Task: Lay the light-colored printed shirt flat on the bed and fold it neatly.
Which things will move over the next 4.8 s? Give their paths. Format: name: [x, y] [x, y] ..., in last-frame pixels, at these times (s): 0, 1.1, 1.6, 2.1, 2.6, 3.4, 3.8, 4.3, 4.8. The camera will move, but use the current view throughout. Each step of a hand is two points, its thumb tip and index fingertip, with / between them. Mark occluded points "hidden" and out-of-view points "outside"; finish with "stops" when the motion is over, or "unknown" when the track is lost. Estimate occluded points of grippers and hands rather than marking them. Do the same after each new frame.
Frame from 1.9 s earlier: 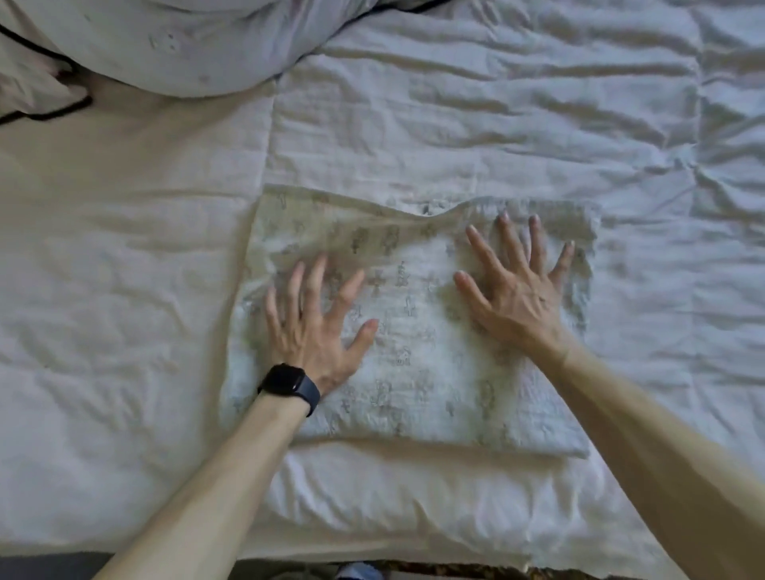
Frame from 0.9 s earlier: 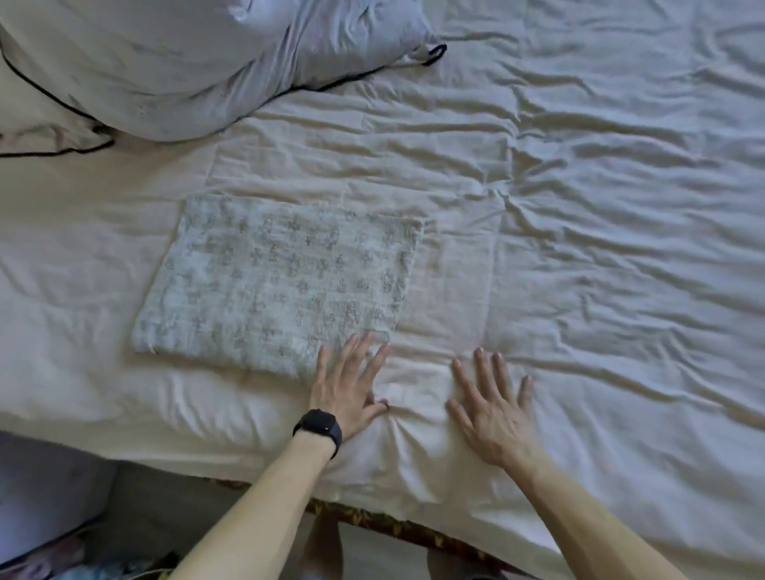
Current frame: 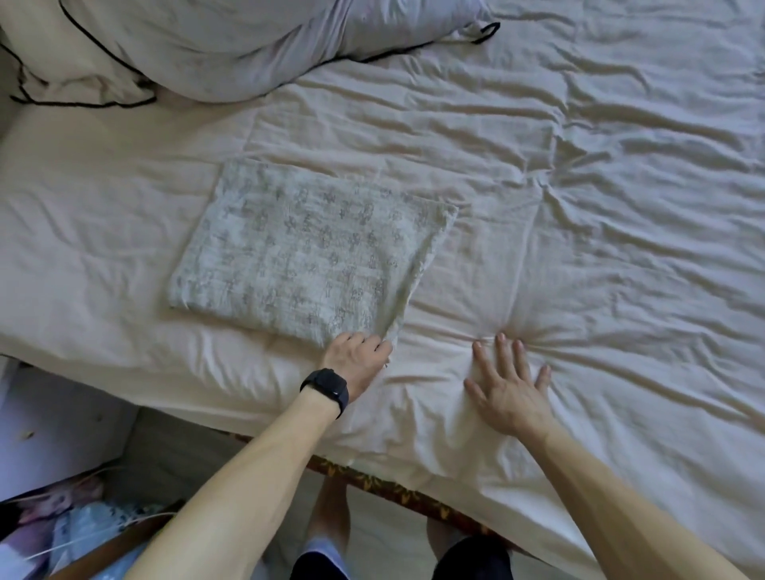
light-colored printed shirt: [311, 254] [275, 234] [261, 250] [238, 239] [262, 254] [211, 323] [191, 355] [214, 300] [250, 319]
left hand: [371, 370]/[377, 360] [236, 282]/[235, 252] [170, 296]/[173, 285] [180, 269]/[181, 278] [191, 276]/[194, 288] [107, 370]/[116, 348] [84, 401]/[91, 371] [140, 299]/[143, 299] [195, 266]/[200, 280]
right hand: [468, 377]/[479, 342] [350, 197]/[361, 192] [219, 194]/[233, 186] [231, 264]/[265, 264] [243, 299]/[260, 309] [193, 394]/[224, 391] [181, 435]/[198, 418] [214, 324]/[224, 329] [285, 288]/[282, 321]

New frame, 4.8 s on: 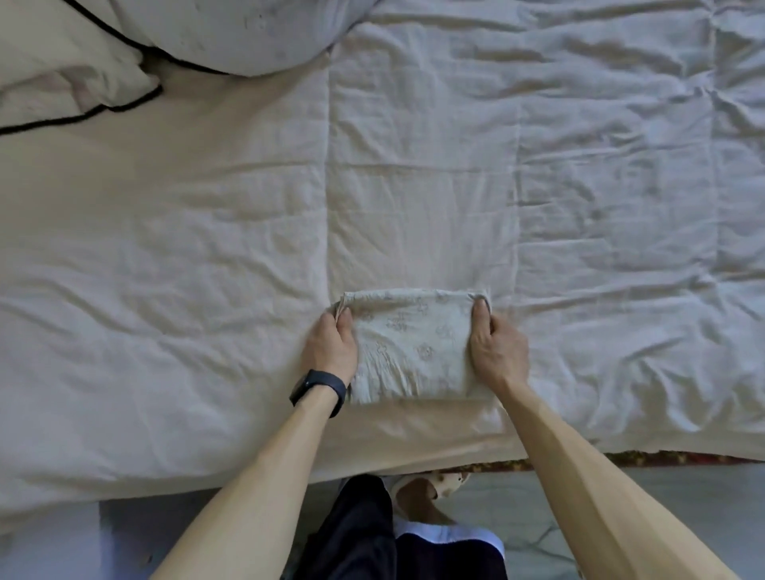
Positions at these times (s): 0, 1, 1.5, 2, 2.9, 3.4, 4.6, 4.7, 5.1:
light-colored printed shirt: [415, 344] [412, 344] [416, 346] [433, 346] hidden hidden hidden hidden hidden
left hand: [341, 306]/[340, 320] [388, 341]/[379, 300] [359, 335]/[340, 335] [366, 321]/[359, 308] unknown
right hand: [481, 299]/[475, 337] [462, 317]/[472, 286] [461, 332]/[471, 329] [496, 334]/[495, 317] unknown

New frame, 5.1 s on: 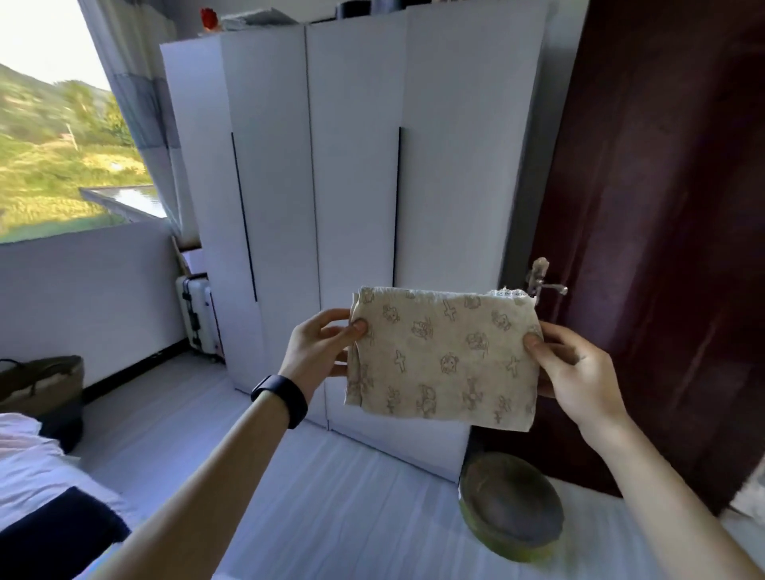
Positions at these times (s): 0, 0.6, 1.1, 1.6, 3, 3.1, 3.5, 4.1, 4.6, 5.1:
light-colored printed shirt: [443, 356] [334, 311] [274, 280] [184, 297] [99, 475] [86, 491] [54, 533] [50, 549] [56, 546] [56, 546]
left hand: [363, 320]/[362, 316] [286, 297]/[281, 295] [232, 273]/[228, 271] [144, 305]/[136, 306] [110, 487]/[107, 495] [93, 509]/[93, 514] [53, 561]/[53, 576] [50, 579]/outside [39, 521]/[9, 548] [49, 537]/[10, 566]
right hand: [530, 335]/[527, 322] [381, 277]/[378, 271] [306, 251]/[304, 245] [202, 266]/[197, 261] [54, 463]/[52, 465] [41, 476]/[40, 481] outside/[2, 525] outside [14, 519]/outside [27, 539]/outside

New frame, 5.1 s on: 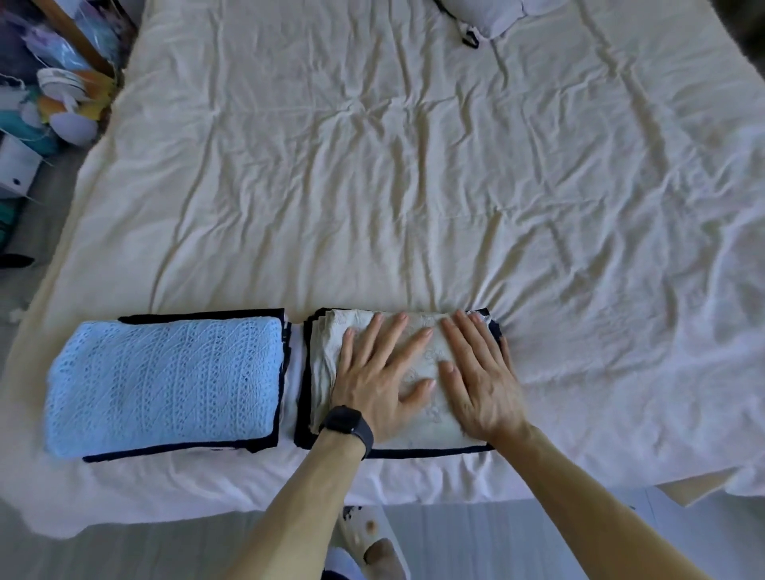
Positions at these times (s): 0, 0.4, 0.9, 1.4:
left hand: [429, 379]/[422, 328] [422, 376]/[402, 316] [410, 371]/[388, 315] [427, 370]/[409, 313]
right hand: [449, 357]/[449, 319] [448, 360]/[451, 316] [450, 374]/[454, 315] [456, 379]/[461, 320]

